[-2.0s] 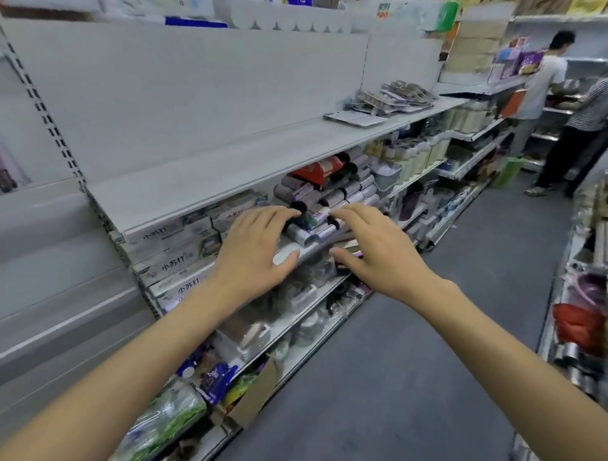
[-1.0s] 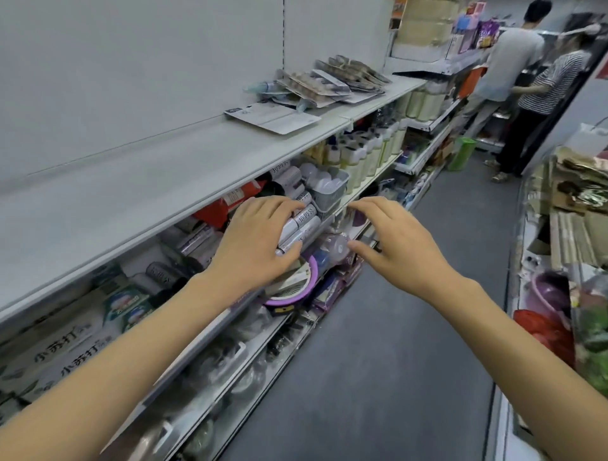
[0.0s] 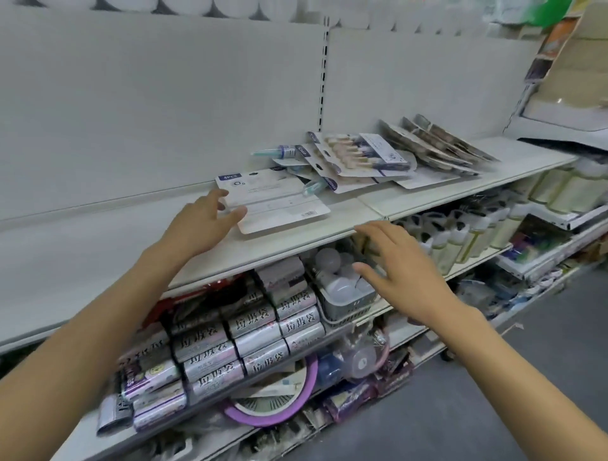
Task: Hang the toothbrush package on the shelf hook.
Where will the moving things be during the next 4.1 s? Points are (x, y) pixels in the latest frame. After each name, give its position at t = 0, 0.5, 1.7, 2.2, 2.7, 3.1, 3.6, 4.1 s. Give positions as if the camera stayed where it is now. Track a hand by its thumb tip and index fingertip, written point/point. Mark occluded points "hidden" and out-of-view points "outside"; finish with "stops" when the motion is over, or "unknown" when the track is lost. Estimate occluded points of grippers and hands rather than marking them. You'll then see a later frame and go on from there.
six-pack of toothbrushes: (273, 199) (275, 203) (235, 206) (209, 207) (23, 338) hidden hidden hidden
six-pack of toothbrushes: (361, 154) (361, 154) (354, 147) (306, 126) (181, 207) outside hidden hidden
left hand: (245, 207)/(228, 192) (261, 199)/(219, 176) (214, 207)/(177, 182) (187, 215)/(135, 187) outside unknown
right hand: (355, 263)/(358, 227) (364, 189)/(364, 163) (348, 131)/(347, 113) (317, 114)/(318, 102) (201, 185)/(188, 169) outside unknown

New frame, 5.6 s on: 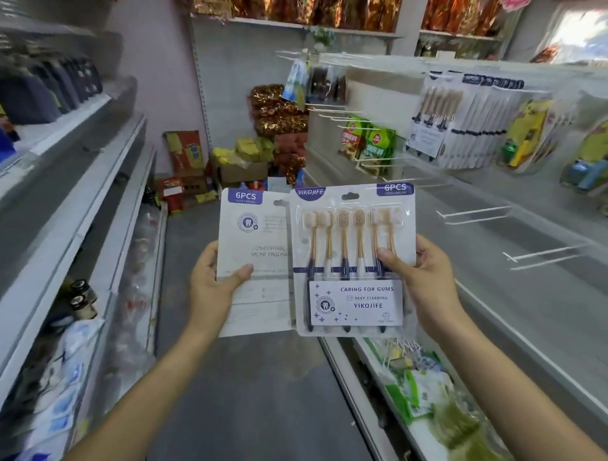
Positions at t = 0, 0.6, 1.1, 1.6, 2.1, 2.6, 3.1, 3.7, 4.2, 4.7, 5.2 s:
six-pack of toothbrushes: (257, 261) (292, 201) (327, 195) (347, 198) (353, 205) (362, 194) (401, 176) (420, 188) (439, 167) (461, 152) (472, 155)
six-pack of toothbrushes: (353, 260) (361, 156) (396, 116) (403, 112) (425, 114) (426, 112) (396, 86) (396, 86) (396, 86) hidden hidden
left hand: (251, 267)/(238, 246) (292, 186)/(287, 172) (315, 170)/(316, 154) (325, 162)/(328, 151) (331, 166)/(335, 155) (337, 147)/(340, 140) (353, 136)/(355, 118) (360, 161)/(376, 130) (368, 142)/(373, 125) (387, 132)/(389, 116) (399, 137)/(399, 125)
right hand: (380, 252)/(384, 237) (376, 158)/(382, 150) (407, 119)/(415, 113) (414, 113)/(424, 110) (434, 117)/(444, 117) (431, 128)/(451, 121) (356, 129)/(365, 119) (380, 126)/(379, 122) (404, 110)/(408, 101) (430, 104)/(435, 96) (443, 110)/(449, 106)

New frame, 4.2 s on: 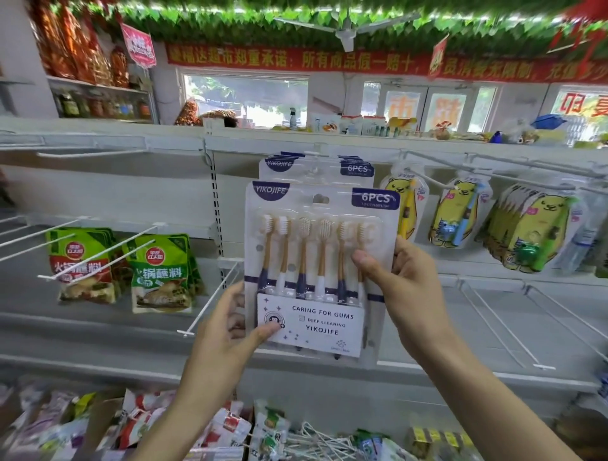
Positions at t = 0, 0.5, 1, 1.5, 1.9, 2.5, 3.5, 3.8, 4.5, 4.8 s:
six-pack of toothbrushes: (319, 271) (316, 238) (319, 235) (315, 230) stops
left hand: (283, 329)/(262, 287) (277, 279)/(257, 249) (285, 272)/(267, 250) (270, 300)/(259, 255) (353, 374)/(363, 336) outside outside outside outside outside
right hand: (355, 252)/(352, 233) (345, 218)/(344, 203) (345, 215)/(345, 207) (358, 267)/(371, 246) (411, 400)/(417, 361) outside outside outside outside outside

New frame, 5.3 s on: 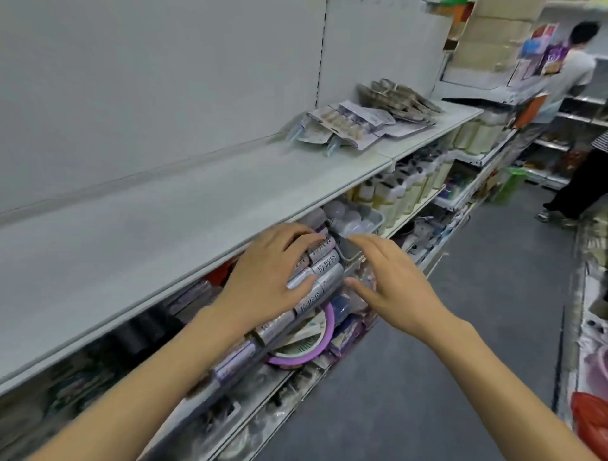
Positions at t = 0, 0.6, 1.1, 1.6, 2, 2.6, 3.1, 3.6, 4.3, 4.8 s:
six-pack of toothbrushes: (350, 123) (350, 123) (351, 128) (348, 125) (335, 96) (216, 137) hidden hidden hidden hidden
single teal toothbrush in clear case: (298, 128) (298, 128) (305, 125) (292, 122) (262, 103) (46, 229) hidden hidden hidden hidden
left hand: (312, 275)/(317, 236) (311, 179)/(311, 151) (314, 125)/(301, 104) (293, 127)/(285, 113) (272, 125)/(268, 102) (103, 275)/(68, 236) unknown
right hand: (345, 279)/(350, 236) (361, 172)/(360, 147) (357, 111)/(344, 97) (338, 112)/(321, 96) (339, 86)/(338, 67) (227, 120)/(203, 89) unknown

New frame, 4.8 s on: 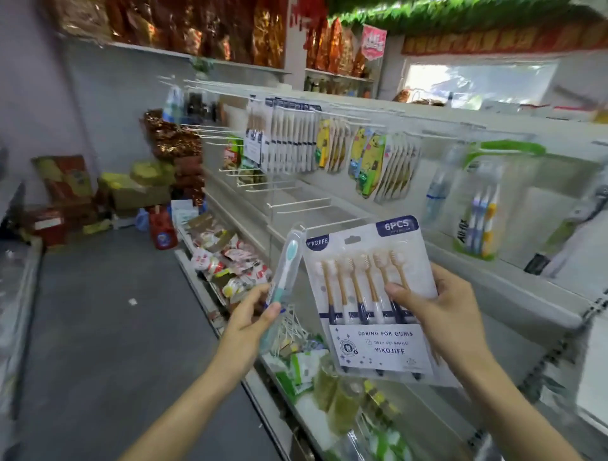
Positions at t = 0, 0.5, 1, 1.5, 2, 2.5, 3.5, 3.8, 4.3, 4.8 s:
six-pack of toothbrushes: (376, 302) (432, 323) (461, 324) (460, 318) (453, 322) (466, 345) (408, 273) (344, 237) (248, 203) (231, 192)
single teal toothbrush in clear case: (283, 288) (327, 228) (374, 184) (381, 188) (389, 189) (425, 186) (440, 185) stops
left hand: (283, 302)/(285, 289) (323, 235)/(327, 227) (366, 189)/(375, 176) (372, 193)/(381, 179) (380, 192)/(387, 180) (417, 193)/(426, 189) (338, 221)/(345, 219) (272, 242)/(273, 218) (177, 208)/(179, 194) (176, 195)/(176, 183)
right hand: (387, 288)/(389, 266) (415, 280)/(422, 262) (445, 267)/(457, 250) (448, 265)/(459, 247) (444, 272)/(454, 256) (468, 292)/(481, 275) (406, 222)/(412, 214) (322, 190)/(328, 182) (218, 161)/(217, 155) (204, 148)/(207, 136)

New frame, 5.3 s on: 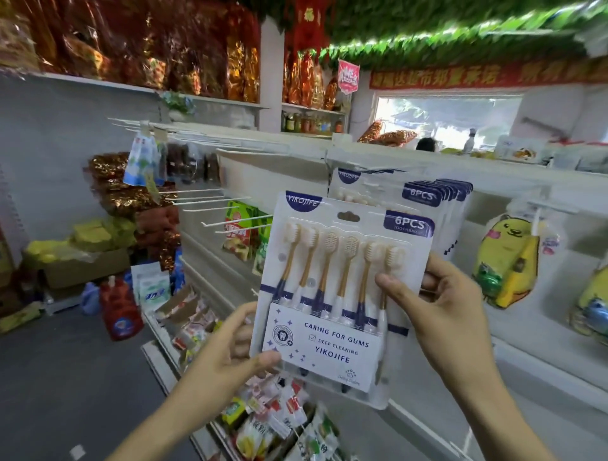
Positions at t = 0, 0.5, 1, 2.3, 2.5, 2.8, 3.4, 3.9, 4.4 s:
six-pack of toothbrushes: (340, 297) (370, 275) (393, 269) (397, 247) (397, 247) (397, 247) hidden hidden hidden
left hand: (277, 353)/(274, 306) (292, 306)/(296, 270) (309, 288)/(315, 256) (331, 371)/(357, 360) (376, 451)/(413, 425) outside unknown
right hand: (381, 281)/(388, 254) (378, 240)/(388, 221) (387, 232)/(394, 219) (401, 408)/(434, 401) outside outside unknown

